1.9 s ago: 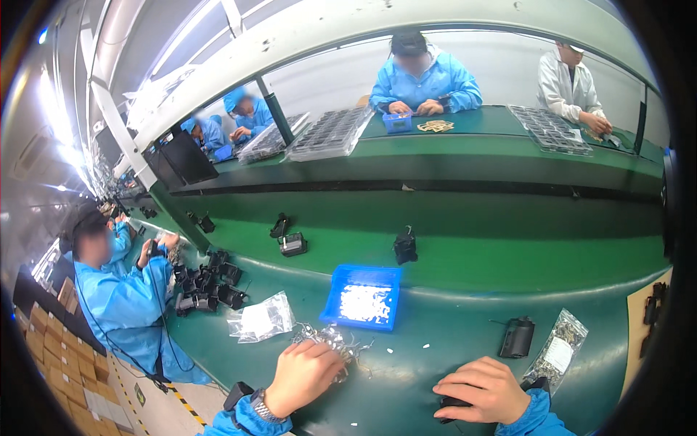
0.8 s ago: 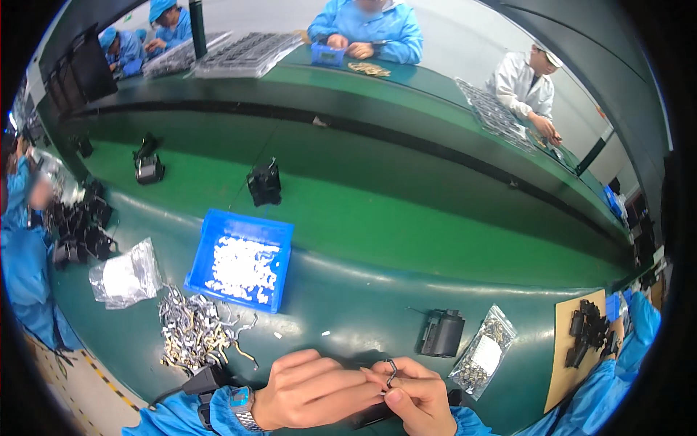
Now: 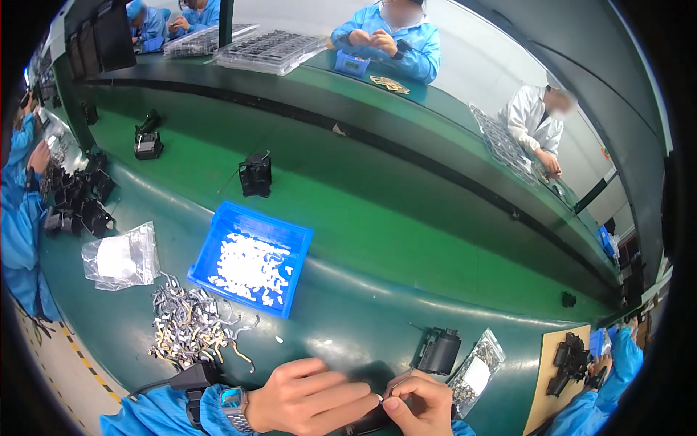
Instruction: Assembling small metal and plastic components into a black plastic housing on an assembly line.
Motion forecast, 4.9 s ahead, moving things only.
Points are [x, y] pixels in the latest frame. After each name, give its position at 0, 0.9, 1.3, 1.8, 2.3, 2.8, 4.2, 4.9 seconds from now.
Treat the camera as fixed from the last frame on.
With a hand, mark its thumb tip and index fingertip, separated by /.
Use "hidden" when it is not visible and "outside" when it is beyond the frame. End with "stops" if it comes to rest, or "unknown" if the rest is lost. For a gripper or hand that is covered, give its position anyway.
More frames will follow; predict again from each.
short wire with connectors: [382, 399] [384, 394] hidden hidden hidden outside [358, 434] [353, 423]
left hand: [360, 404]/[373, 396] [240, 281]/[263, 266] [354, 396]/[355, 386] [358, 399]/[356, 393] [363, 409]/[375, 380] [351, 432]/[374, 407] [350, 429]/[368, 408] [344, 422]/[360, 399]
right hand: [380, 402]/[385, 397] [387, 395]/[393, 394] [367, 400]/[371, 392] [375, 398]/[381, 390] [388, 408]/[398, 405] outside outside outside/[364, 431]

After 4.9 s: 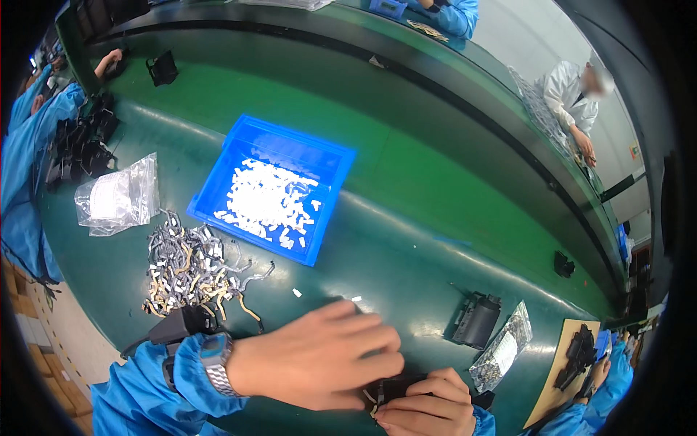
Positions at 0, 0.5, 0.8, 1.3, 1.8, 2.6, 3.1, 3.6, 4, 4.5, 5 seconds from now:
black plastic housing: [396, 390] [400, 395] [401, 398] [400, 402] [406, 390] [412, 387] [416, 376] [412, 372] [412, 374] outside [397, 154]
left hand: [363, 399]/[386, 373] [353, 393]/[352, 385] [351, 393]/[342, 386] [359, 380]/[360, 378] [357, 375]/[354, 373] [365, 392]/[380, 387] [367, 398]/[376, 389] [373, 400]/[374, 388] [380, 397]/[386, 385] [406, 380]/[431, 354] [403, 377]/[408, 359]
right hand: [383, 421]/[386, 413] [371, 421]/[387, 390] [368, 411]/[389, 375] [370, 412]/[392, 381] [387, 406]/[393, 372] [382, 408]/[396, 373] [391, 409]/[399, 398] [386, 412]/[396, 404] [391, 410]/[396, 401] [411, 362]/[429, 321] [406, 212]/[438, 148]

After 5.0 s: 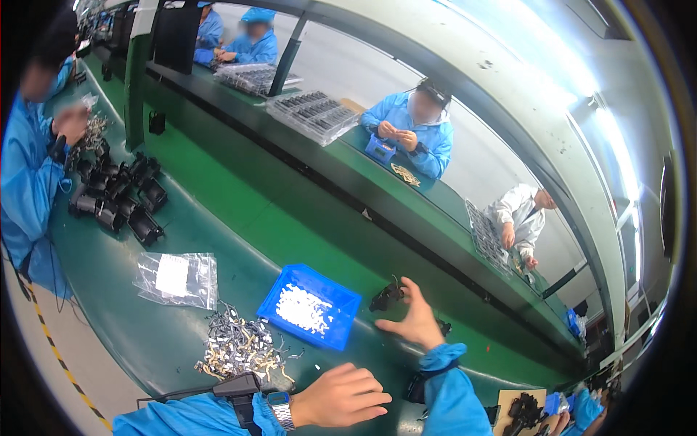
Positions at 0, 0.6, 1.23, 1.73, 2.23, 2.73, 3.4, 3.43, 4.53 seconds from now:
black plastic housing: [386, 295] [402, 289] stops
black plastic housing: [443, 327] [428, 348] [398, 405] [382, 418] [386, 430] [386, 430] [368, 424] [370, 424] [383, 423]
short wire with connectors: hidden hidden hidden hidden hidden hidden [309, 412] [328, 412] [374, 423]
left hand: [384, 411]/[386, 400] [366, 404]/[376, 392] [352, 394]/[362, 384] [295, 368]/[305, 362] [244, 353]/[252, 350] [233, 383]/[231, 379] [306, 412]/[311, 407] [320, 413]/[327, 408] [361, 418]/[370, 412]
right hand: [377, 322]/[403, 281] [414, 360]/[420, 346] [360, 430]/[379, 399] [342, 435]/[357, 405] [451, 412]/[408, 401] [452, 418]/[404, 413] outside/[355, 410] outside/[357, 410] [369, 426]/[375, 421]

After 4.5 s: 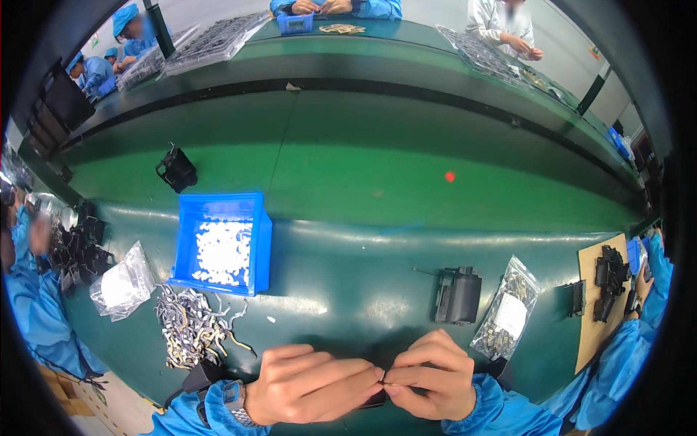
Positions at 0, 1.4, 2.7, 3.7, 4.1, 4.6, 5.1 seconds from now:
short wire with connectors: [384, 383] [384, 387] [359, 416] [363, 415] stops
left hand: [363, 378]/[369, 371] [369, 397]/[369, 383] [342, 409]/[362, 380] [341, 408]/[356, 382] [345, 410]/[354, 384] [353, 408]/[357, 383] [354, 408]/[362, 380]
right hand: [382, 385]/[386, 379] [383, 391]/[392, 383] [394, 433]/[384, 425] [391, 423]/[387, 415] [380, 425]/[370, 423] [377, 425]/[369, 423] [379, 418]/[370, 414]

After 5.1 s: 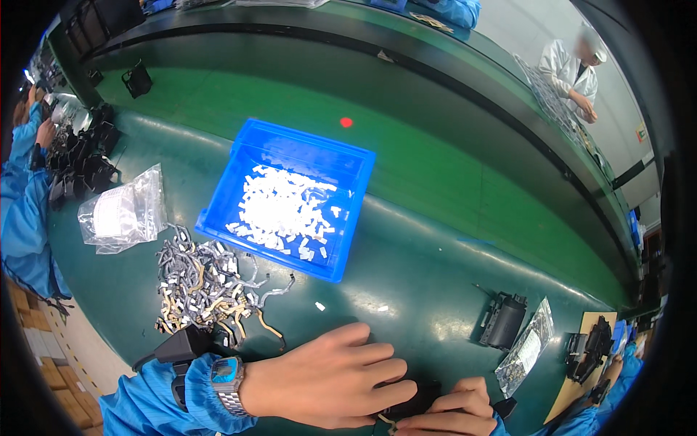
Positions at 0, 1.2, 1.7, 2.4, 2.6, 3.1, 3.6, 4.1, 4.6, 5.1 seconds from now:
black plastic housing: [414, 399] [416, 401] [417, 400] [410, 398] [404, 399] [401, 407] [411, 402] [407, 408] [412, 404] [427, 370]
left hand: [375, 416]/[397, 389] [376, 417]/[398, 389] [373, 416]/[398, 389] [373, 416]/[396, 388] [363, 415]/[374, 392] [350, 394]/[343, 390] [355, 391]/[346, 387] [361, 387]/[358, 388] [382, 385]/[400, 377] [389, 407]/[395, 391]
right hand: [402, 430]/[405, 428] [400, 433]/[408, 432] [402, 434]/[404, 430] [396, 429]/[395, 424] [396, 424]/[399, 420] [377, 425]/[395, 383] [389, 417]/[405, 380] [421, 394]/[415, 389] [415, 386]/[414, 385] [409, 412]/[419, 402]

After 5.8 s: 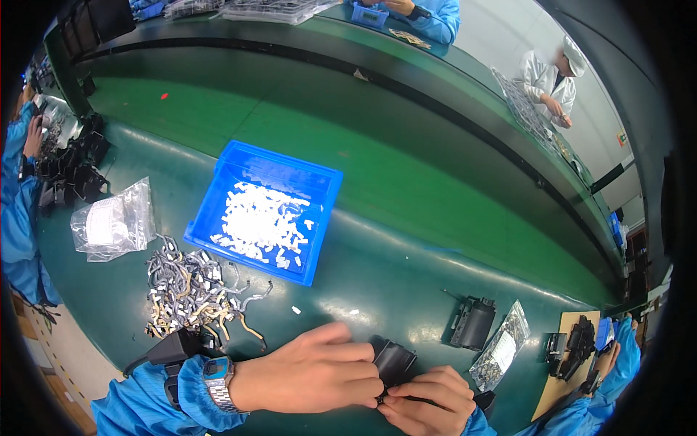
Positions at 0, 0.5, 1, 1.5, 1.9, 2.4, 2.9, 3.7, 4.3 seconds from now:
black plastic housing: [392, 365] [395, 363] [394, 359] [392, 373] [390, 389] [454, 207] [428, 170] stops
black plastic housing: [470, 324] [470, 324] [470, 324] [470, 324] [470, 324] [470, 324] [470, 324] [403, 383] [406, 390]
left hand: [365, 404]/[367, 391] [368, 401]/[368, 386] [369, 397]/[370, 382] [370, 397]/[376, 382] [377, 392]/[379, 378] [374, 373]/[388, 362] [392, 375]/[393, 364] [231, 328]/[233, 322] [185, 282]/[194, 270]
right hand: [384, 406]/[393, 401] [384, 399]/[393, 392] [383, 399]/[396, 391] [397, 385]/[403, 371] [409, 389]/[395, 388] [425, 243]/[452, 202] [474, 307]/[497, 246] [404, 383]/[373, 365] [398, 391]/[388, 358]

